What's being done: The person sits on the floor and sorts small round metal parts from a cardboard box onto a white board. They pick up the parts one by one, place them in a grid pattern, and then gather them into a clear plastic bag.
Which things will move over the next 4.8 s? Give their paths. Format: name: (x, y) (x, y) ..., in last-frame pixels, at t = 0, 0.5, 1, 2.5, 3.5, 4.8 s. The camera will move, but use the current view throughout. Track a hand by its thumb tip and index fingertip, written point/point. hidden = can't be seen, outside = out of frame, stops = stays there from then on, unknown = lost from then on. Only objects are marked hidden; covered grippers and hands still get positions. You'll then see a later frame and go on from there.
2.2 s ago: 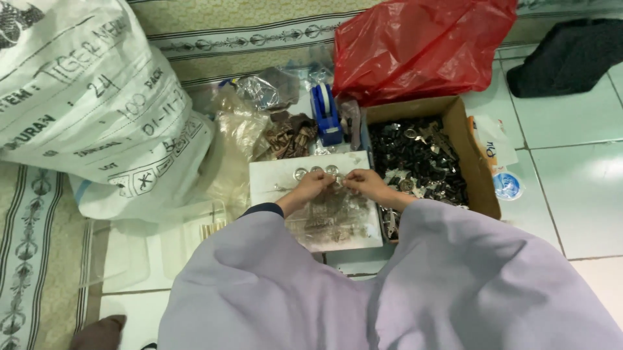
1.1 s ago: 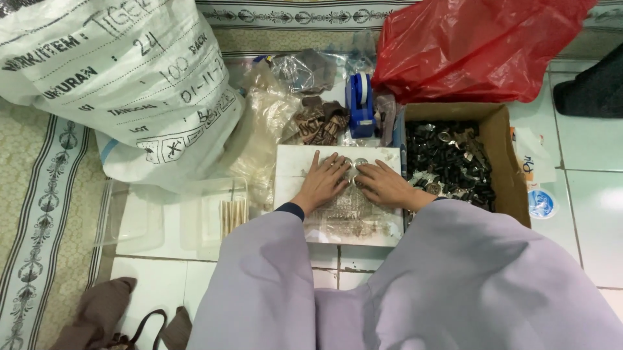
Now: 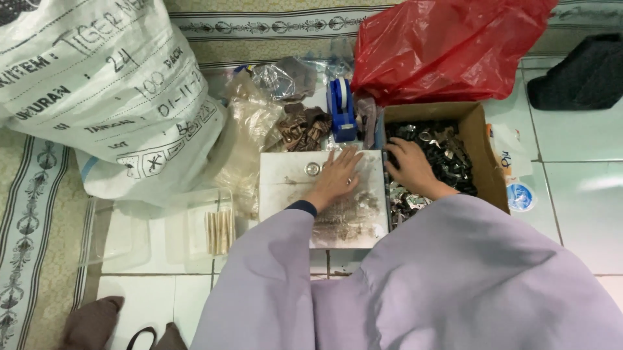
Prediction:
left hand: (359, 175)/(364, 153) (424, 201)/(426, 178) (407, 196)/(406, 189) (427, 173)/(429, 170) (326, 196)/(324, 184) (327, 179)/(325, 158)
right hand: (385, 163)/(385, 145) (432, 212)/(433, 184) (424, 210)/(422, 190) (428, 172)/(429, 169) (345, 196)/(335, 177) (349, 196)/(340, 172)

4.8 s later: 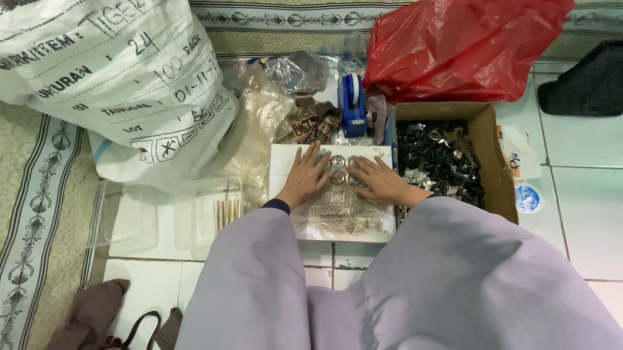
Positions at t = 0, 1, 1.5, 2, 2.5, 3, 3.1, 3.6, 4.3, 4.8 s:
round silver metal part: hidden hidden hidden hidden hidden hidden hidden hidden (432, 173) (370, 188)
left hand: (332, 173)/(331, 153) (414, 222)/(410, 206) (411, 209)/(415, 196) (408, 239)/(421, 213) (410, 204)/(419, 189) (413, 215)/(418, 199) (413, 217)/(419, 199) (412, 207)/(417, 197) (431, 174)/(433, 171) (361, 193)/(365, 188)
right hand: (353, 191)/(345, 167) (428, 219)/(431, 206) (429, 215)/(434, 201) (432, 237)/(437, 206) (436, 213)/(449, 198) (434, 214)/(431, 196) (435, 214)/(428, 196) (435, 213)/(432, 206) (430, 175)/(433, 171) (375, 191)/(372, 187)

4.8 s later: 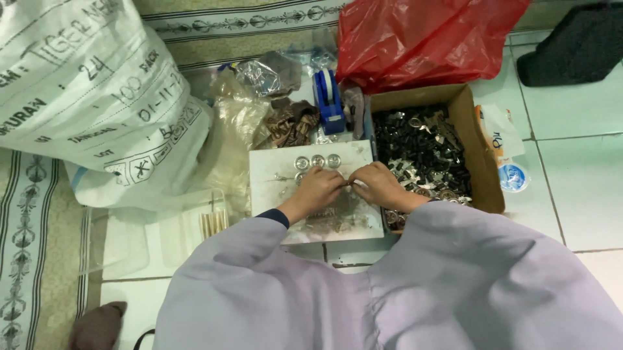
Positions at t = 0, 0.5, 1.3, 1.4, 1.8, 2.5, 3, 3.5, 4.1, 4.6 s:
round silver metal part: (349, 183) (336, 190) stops
left hand: (340, 189)/(343, 183) (322, 193)/(321, 175) (323, 178)/(320, 157) (323, 178)/(320, 156) (322, 179)/(320, 157) (405, 186)/(412, 157) (401, 197)/(397, 179) (395, 185)/(397, 181) (409, 169)/(405, 163) (418, 170)/(413, 164)
right hand: (354, 185)/(350, 181) (344, 191)/(340, 188) (334, 189)/(326, 170) (335, 189)/(326, 169) (336, 188)/(324, 170) (410, 182)/(411, 162) (410, 201)/(408, 186) (407, 195)/(407, 182) (411, 172)/(414, 171) (420, 166)/(420, 167)

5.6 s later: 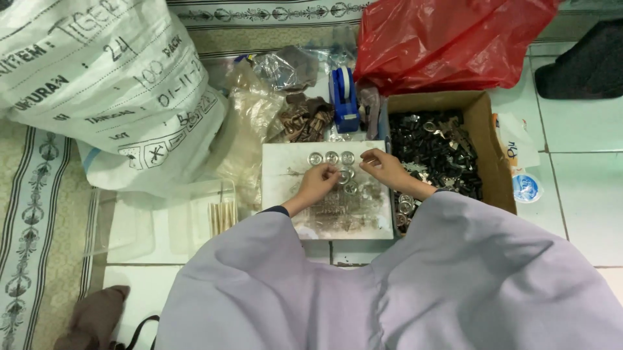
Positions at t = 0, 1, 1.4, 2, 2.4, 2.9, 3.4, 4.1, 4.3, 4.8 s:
round silver metal part: (344, 176) (332, 187) stops
left hand: (339, 174)/(337, 172) (332, 186)/(332, 169) (332, 188)/(334, 169) (331, 188)/(335, 169) (332, 187)/(336, 169) (349, 167)/(347, 148) (420, 193)/(423, 176) (405, 199)/(408, 187) (407, 202)/(410, 191) (427, 179)/(423, 175)
right hand: (360, 164)/(362, 156) (355, 200)/(346, 187) (358, 201)/(347, 187) (361, 202)/(347, 186) (362, 202)/(348, 186) (378, 174)/(370, 156) (435, 193)/(438, 173) (431, 208)/(432, 191) (434, 203)/(436, 188) (430, 184)/(428, 184)

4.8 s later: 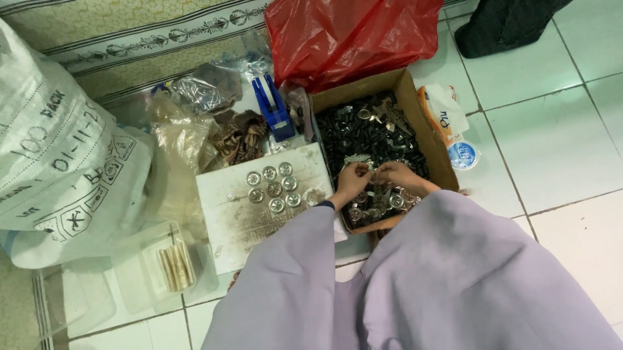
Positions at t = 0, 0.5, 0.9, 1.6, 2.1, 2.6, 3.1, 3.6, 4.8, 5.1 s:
round silver metal part: (374, 173) (379, 162) (371, 167) (334, 149) (261, 212) (258, 210) (256, 208) stops
round silver metal part: hidden hidden hidden hidden hidden hidden hidden hidden (370, 168) (355, 154)
left hand: (371, 172)/(367, 167) (369, 166)/(365, 164) (365, 164)/(362, 163) (332, 153)/(332, 146) (258, 216)/(263, 213) (267, 221)/(264, 207) (308, 172)/(306, 156) (366, 186)/(364, 172) (364, 167)/(364, 167) (357, 158)/(355, 152)
right hand: (375, 175)/(374, 175) (383, 158)/(384, 159) (379, 175)/(379, 168) (340, 153)/(339, 151) (283, 209)/(272, 199) (284, 219)/(272, 206) (355, 160)/(351, 141) (381, 192)/(375, 174) (372, 172)/(370, 167) (360, 151)/(357, 147)

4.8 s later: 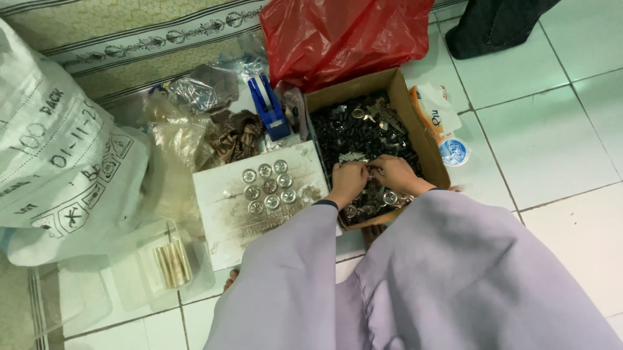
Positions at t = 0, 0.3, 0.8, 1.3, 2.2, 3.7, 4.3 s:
round silver metal part: (370, 167) (356, 153) (249, 188) (231, 211) hidden (222, 205) hidden
small clear plastic bag: hidden hidden hidden hidden (183, 185) (170, 184) (248, 195)
left hand: (364, 167)/(364, 167) (358, 158)/(355, 151) (252, 190)/(255, 186) (239, 212)/(243, 204) (189, 189)/(172, 184) (170, 191)/(153, 186) (258, 192)/(248, 161)
right hand: (372, 171)/(370, 167) (361, 151)/(357, 147) (265, 191)/(257, 180) (251, 220)/(240, 204) (177, 188)/(183, 177) (170, 171)/(175, 173) (239, 182)/(236, 184)

